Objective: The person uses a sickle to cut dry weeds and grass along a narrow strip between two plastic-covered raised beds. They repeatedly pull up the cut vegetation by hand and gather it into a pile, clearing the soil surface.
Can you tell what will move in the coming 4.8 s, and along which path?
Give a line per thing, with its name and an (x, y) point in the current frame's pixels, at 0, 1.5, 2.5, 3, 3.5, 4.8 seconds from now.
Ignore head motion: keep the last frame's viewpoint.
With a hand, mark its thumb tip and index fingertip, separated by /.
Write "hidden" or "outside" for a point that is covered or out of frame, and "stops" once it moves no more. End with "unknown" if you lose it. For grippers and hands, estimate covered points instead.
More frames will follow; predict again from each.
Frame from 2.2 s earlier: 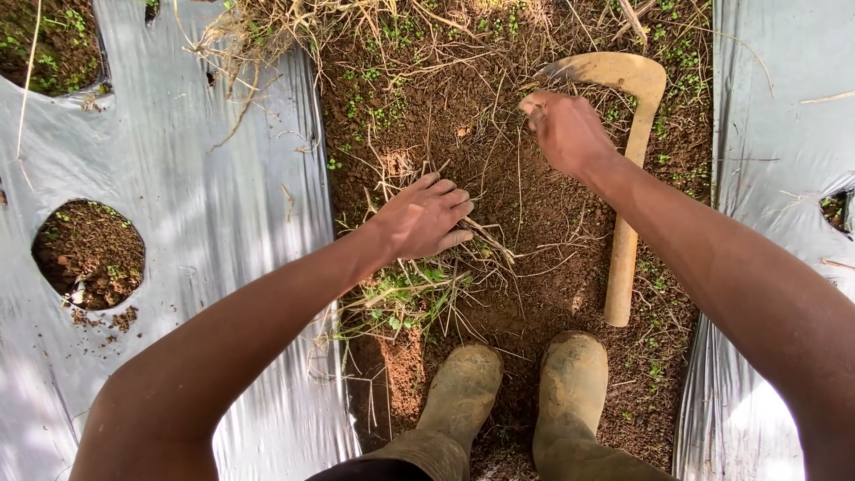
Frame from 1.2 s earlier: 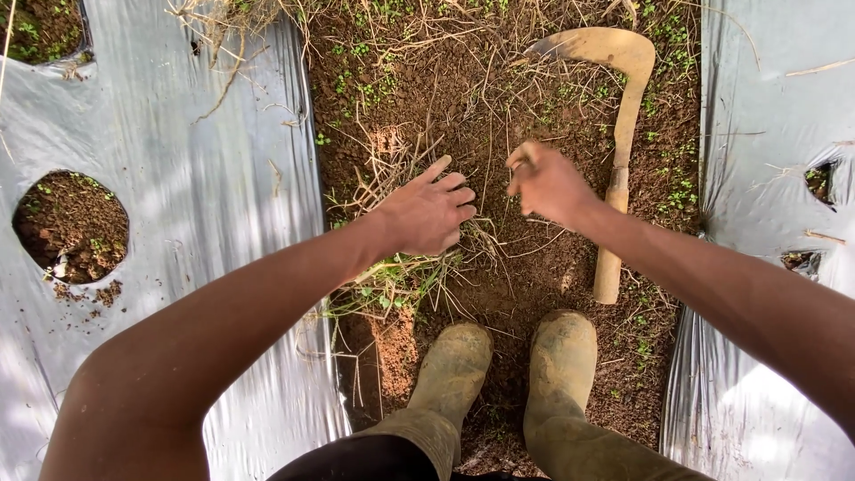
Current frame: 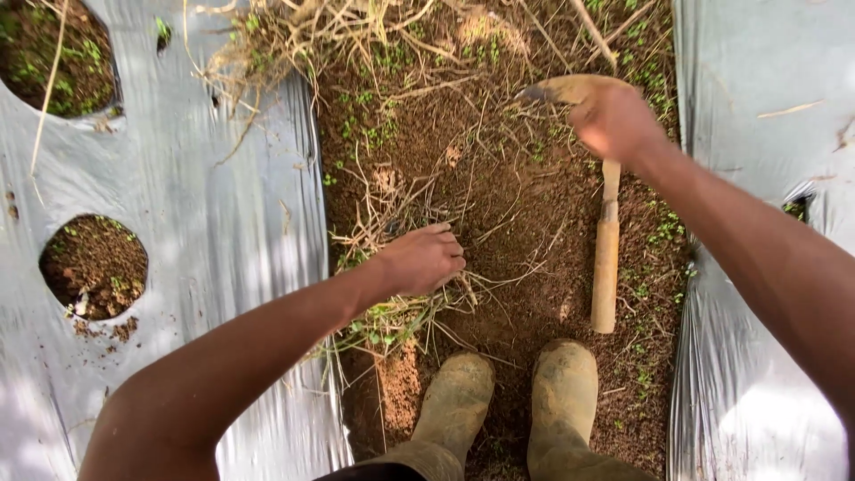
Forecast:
long dry woody stick: (590, 29) (445, 47) (471, 21) (478, 10) outside (448, 3)
left hand: (448, 281)/(455, 272) (458, 145)/(470, 138) (517, 104)/(508, 112) (519, 96)/(517, 105) (501, 102)/(515, 105) (489, 69)/(482, 79)
right hand: (577, 117)/(565, 90) (513, 219)/(512, 205) (549, 109)/(546, 112) (544, 103)/(537, 114) (562, 102)/(538, 115) (520, 120)/(499, 103)

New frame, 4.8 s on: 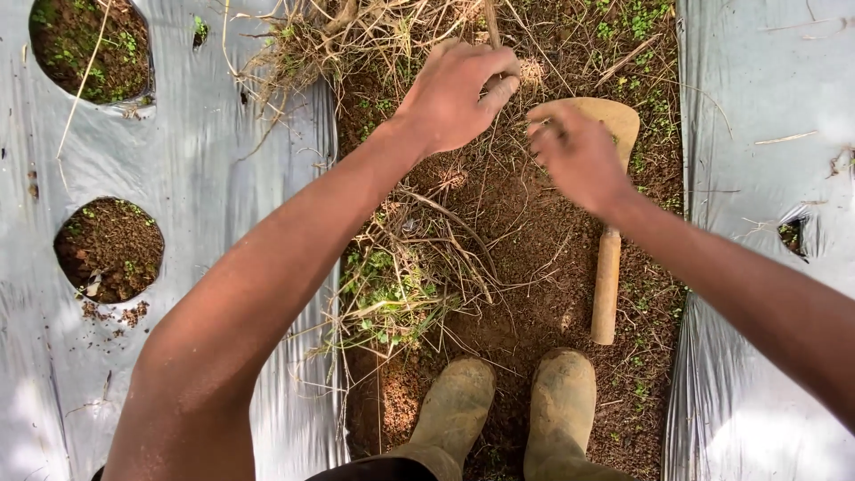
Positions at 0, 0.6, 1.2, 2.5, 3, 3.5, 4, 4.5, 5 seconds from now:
sickle with wooden handle: (611, 232) (611, 232) (611, 232) (611, 232) (611, 232) (611, 232) (611, 232) (611, 232) (621, 190)
long dry woody stick: (492, 24) (555, 88) (564, 102) (535, 88) (536, 76) (538, 91) (501, 47) (441, 224) (453, 236)
left hand: (517, 86)/(510, 96) (525, 216)/(543, 209) (427, 157)/(470, 122) (521, 93)/(514, 96) (513, 85)/(511, 94) (514, 93)/(513, 119) (464, 36)/(479, 50) (428, 173)/(428, 157) (493, 263)/(491, 238)
right hand: (542, 136)/(522, 119) (572, 126)/(551, 67) (585, 116)/(567, 100) (546, 97)/(545, 108) (549, 86)/(550, 111) (551, 114)/(532, 135) (531, 100)/(521, 83) (504, 161)/(507, 125) (598, 230)/(623, 222)

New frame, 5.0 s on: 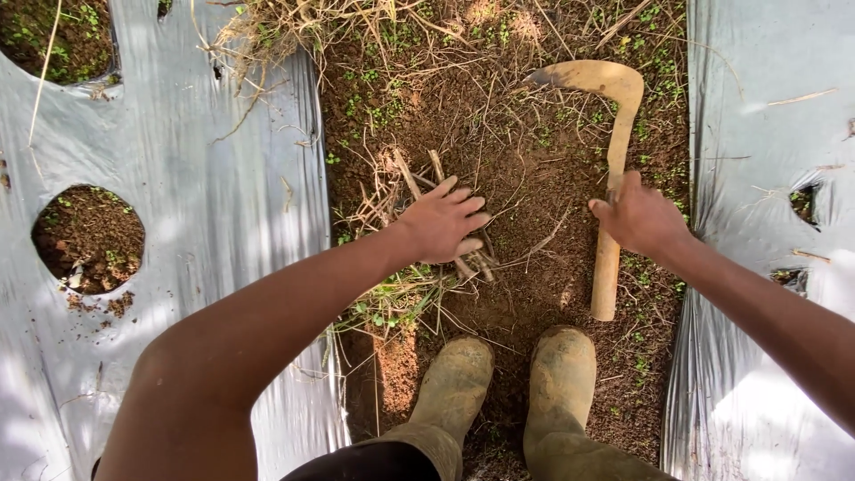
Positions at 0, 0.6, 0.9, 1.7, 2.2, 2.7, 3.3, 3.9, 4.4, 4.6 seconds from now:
sickle with wooden handle: (616, 167) (632, 156) (598, 211) (587, 217) (621, 212) (562, 264) (642, 206) (630, 178) (609, 216) (609, 216)
long dry woody stick: (441, 220) (436, 240) stops
small thin dry twig: hidden hidden (445, 49) (445, 49) (445, 49) (445, 49) (445, 49) (425, 66) (509, 118) (539, 167)
left hand: (485, 246)/(483, 220) (460, 258)/(470, 220) (479, 253)/(508, 201) (492, 242)/(508, 202) (481, 260)/(472, 231) (488, 252)/(505, 206) (493, 257)/(471, 230) (433, 118)/(452, 90) (495, 193)/(500, 188) (484, 202)/(498, 205)
right hand: (593, 209)/(619, 200) (602, 197)/(610, 191) (579, 252)/(585, 245) (575, 252)/(573, 246) (612, 251)/(609, 243) (570, 310)/(566, 295) (635, 241)/(629, 231) (614, 217)/(626, 194) (588, 174)/(567, 136) (566, 148)/(555, 127)

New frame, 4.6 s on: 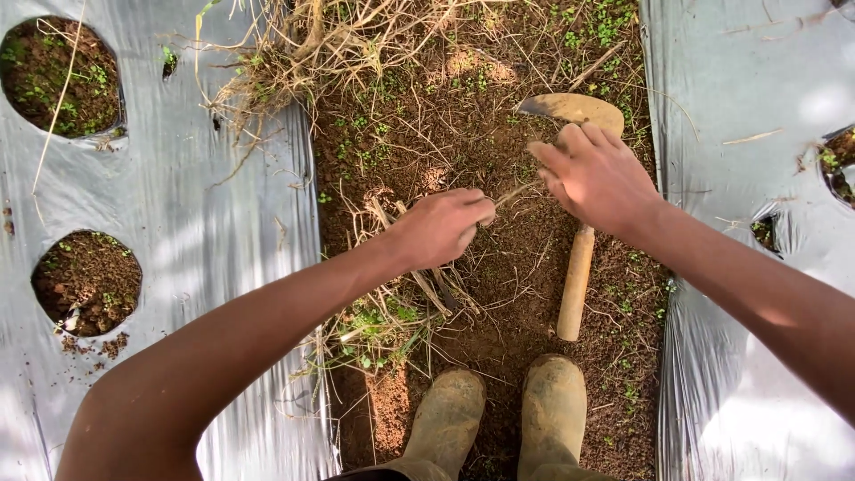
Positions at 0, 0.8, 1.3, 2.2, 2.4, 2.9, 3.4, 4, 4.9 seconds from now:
sickle with wooden handle: (585, 232) (585, 232) (585, 232) (607, 193) (611, 179) (517, 166) (589, 206) (554, 255) (587, 144)
small thin dry twig: (517, 191) (531, 158) (501, 151) hidden hidden hidden hidden hidden hidden
left hand: (473, 226)/(486, 228) (506, 172)/(507, 179) (502, 176)/(507, 178) (486, 234)/(483, 204) (457, 255)/(439, 236) (454, 242)/(455, 213) (451, 258)/(444, 226) (475, 265)/(490, 232) (477, 264)/(467, 250)
right hand: (545, 174)/(535, 156) (539, 154)/(533, 168) (526, 156)/(517, 142) (588, 225)/(593, 216) (601, 206)/(602, 200) (529, 193)/(523, 194) (596, 234)/(596, 239) (568, 287)/(569, 263) (567, 163)/(560, 161)

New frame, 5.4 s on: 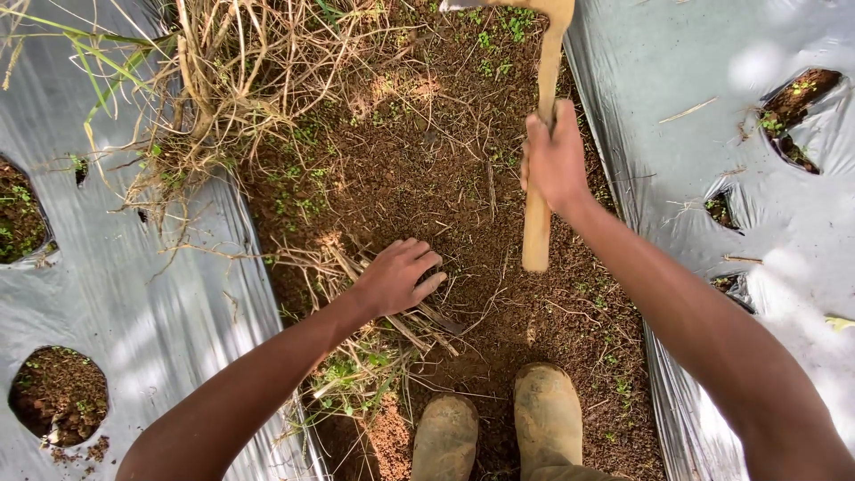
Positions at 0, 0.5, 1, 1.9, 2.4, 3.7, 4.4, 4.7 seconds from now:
sickle with wooden handle: (545, 107) (535, 158) (513, 176) (531, 245) (500, 272) (555, 202) (562, 190) (555, 202)
tangled bunch of dry weeds: (230, 87) (230, 87) (230, 87) (230, 87) (230, 87) (230, 87) (230, 87) (218, 55)
left hand: (443, 274)/(436, 267) (443, 272)/(439, 266) (445, 272)/(440, 268) (463, 265)/(469, 219) (477, 262)/(482, 216) (465, 267)/(460, 229) (265, 125)/(205, 79) (196, 105)/(179, 84)
right hand: (534, 120)/(530, 117) (527, 179)/(523, 177) (515, 196)/(511, 194) (529, 265)/(526, 257) (494, 290)/(489, 291) (546, 220)/(548, 216) (562, 214)/(563, 212) (563, 218)/(569, 191)

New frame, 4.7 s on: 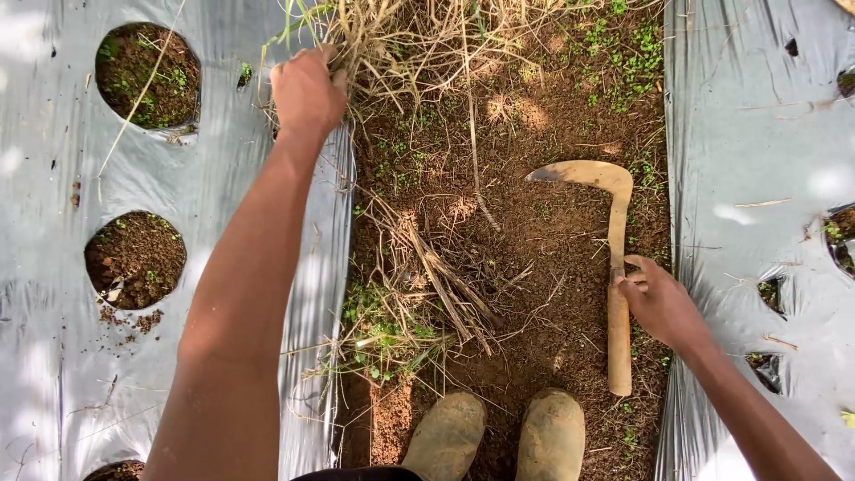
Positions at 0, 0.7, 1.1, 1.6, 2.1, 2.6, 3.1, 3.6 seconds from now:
sickle with wooden handle: (617, 261) (611, 243) stops
tangled bunch of dry weeds: (387, 47) outside outside (440, 13) (454, 4) outside outside (450, 24)
left hand: (340, 78)/(334, 58) outside outside/(352, 9) outside (489, 149)/(480, 104) (460, 100)/(464, 79) (391, 81)/(396, 49) (551, 169)/(519, 148)
right hand: (617, 278)/(624, 258) (473, 101)/(448, 56) (476, 100)/(482, 80) (548, 148)/(538, 152) (520, 138)/(522, 133) (516, 112)/(520, 142) (466, 231)/(469, 243) (448, 220)/(430, 211)

